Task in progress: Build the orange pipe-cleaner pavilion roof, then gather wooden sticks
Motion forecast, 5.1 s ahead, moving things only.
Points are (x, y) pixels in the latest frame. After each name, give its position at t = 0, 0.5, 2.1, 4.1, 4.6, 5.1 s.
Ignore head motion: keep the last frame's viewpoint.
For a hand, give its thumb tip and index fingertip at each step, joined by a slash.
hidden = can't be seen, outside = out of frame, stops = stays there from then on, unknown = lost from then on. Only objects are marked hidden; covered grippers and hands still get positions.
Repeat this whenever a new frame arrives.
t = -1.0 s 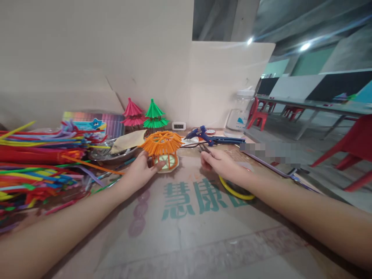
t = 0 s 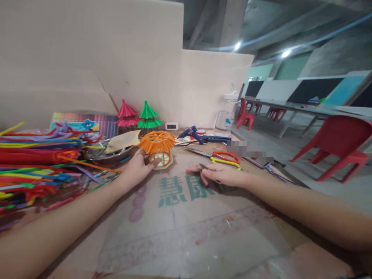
orange pipe-cleaner pavilion: (158, 149) (160, 149) (158, 150) (163, 154) (165, 155) (166, 156)
pink thread snips: (204, 167) (227, 185) (189, 147) (190, 148) (193, 145) (192, 146)
left hand: (162, 158)/(156, 153) (163, 158)/(158, 151) (153, 162)/(155, 157) (166, 166)/(166, 158) unknown
right hand: (203, 178)/(213, 188) (208, 173)/(221, 192) (189, 146)/(184, 155) (188, 148)/(186, 156) (189, 145)/(189, 154) (189, 145)/(188, 153)

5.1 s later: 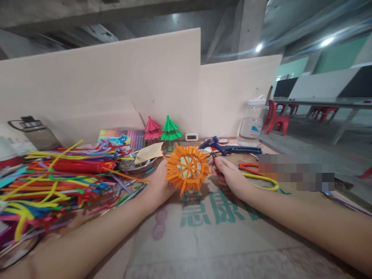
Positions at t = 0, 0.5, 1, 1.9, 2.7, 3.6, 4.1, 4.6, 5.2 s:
orange pipe-cleaner pavilion: (187, 167) (192, 163) (195, 166) (185, 159) (180, 165) (185, 171) (187, 165) (181, 159) (182, 160)
pink thread snips: (214, 157) (215, 158) (217, 162) (213, 163) (214, 161) (219, 160) (221, 160) (220, 161) (211, 164)
left hand: (187, 179)/(186, 170) (184, 173)/(176, 161) (187, 177)/(183, 163) (182, 171)/(177, 158) (176, 170)/(177, 166) (182, 176)/(184, 171) (182, 177)/(180, 174) (182, 174)/(174, 174) (181, 176)/(173, 178)
right hand: (211, 157)/(210, 165) (210, 158)/(210, 165) (208, 162)/(211, 165) (215, 162)/(212, 172) (214, 160)/(211, 169) (217, 156)/(216, 164) (219, 153)/(218, 161) (216, 155)/(215, 163) (211, 163)/(208, 171)

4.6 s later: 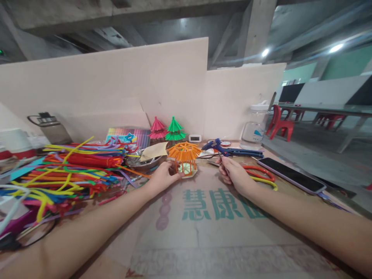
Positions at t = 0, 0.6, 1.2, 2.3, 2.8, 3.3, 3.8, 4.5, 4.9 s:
pink thread snips: (221, 161) (213, 164) (213, 164) (212, 164) (209, 168) (211, 164) stops
left hand: (185, 172)/(178, 172) (184, 174)/(176, 175) (182, 168)/(176, 168) (180, 169)/(179, 165) (182, 169)/(179, 165) (176, 165)/(175, 159) (183, 170)/(179, 169) stops
right hand: (218, 156)/(217, 164) (213, 163)/(210, 171) (213, 163)/(211, 172) (211, 165)/(211, 176) (209, 166)/(210, 177) (210, 162)/(209, 171) (209, 163)/(208, 172) stops

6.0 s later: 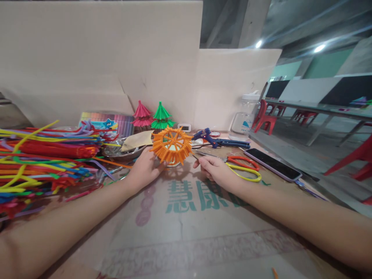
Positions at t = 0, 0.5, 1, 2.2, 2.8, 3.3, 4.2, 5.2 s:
orange pipe-cleaner pavilion: (172, 147) (172, 147) (172, 148) (172, 147) (172, 147) (172, 147) (173, 150) (176, 125)
pink thread snips: (196, 157) (196, 157) (196, 156) (195, 157) (196, 156) (195, 158) (195, 176) (195, 176)
left hand: (167, 162)/(168, 156) (166, 162)/(169, 155) (166, 162)/(168, 155) (168, 161)/(170, 156) (168, 161)/(170, 156) (168, 161)/(169, 156) (167, 161)/(164, 158) (165, 159)/(163, 148)
right hand: (194, 158)/(195, 168) (194, 158)/(194, 169) (194, 158)/(194, 168) (194, 158)/(192, 167) (195, 158)/(194, 167) (194, 160)/(193, 167) (196, 163)/(191, 156) (182, 129)/(182, 130)

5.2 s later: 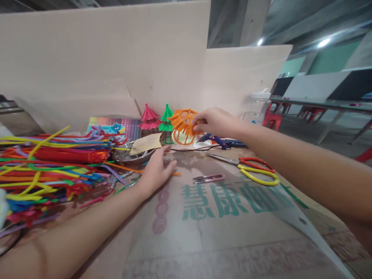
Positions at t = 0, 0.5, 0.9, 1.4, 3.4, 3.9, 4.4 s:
orange pipe-cleaner pavilion: (184, 126) (139, 124) (128, 144) stops
left hand: (176, 161)/(173, 150) (176, 168)/(179, 168) stops
right hand: (193, 130)/(193, 131) (146, 123)/(144, 125) (132, 133)/(130, 133) (186, 128)/(184, 131) (236, 139)/(229, 135) (238, 137)/(239, 138) (225, 142)/(228, 147)

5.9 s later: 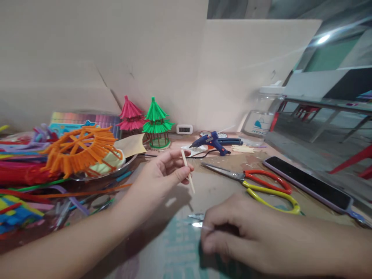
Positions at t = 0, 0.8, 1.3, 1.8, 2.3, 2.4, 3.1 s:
short wooden stick: (188, 170) (190, 175) (190, 179) (192, 179) (198, 186) stops
short wooden stick: hidden hidden (221, 163) (211, 177) (204, 188) (203, 188) (201, 186)
left hand: (196, 168)/(189, 163) (200, 174)/(192, 181) (198, 174)/(194, 177) (197, 176)/(198, 179) (202, 183)/(204, 188) (202, 183)/(204, 188) (203, 187)/(203, 194)
right hand: (203, 249)/(205, 266) (241, 152)/(241, 152) (216, 156)/(215, 162) (204, 183)/(202, 184) (196, 184)/(203, 197) (196, 186)/(203, 199) (201, 191)/(206, 203)

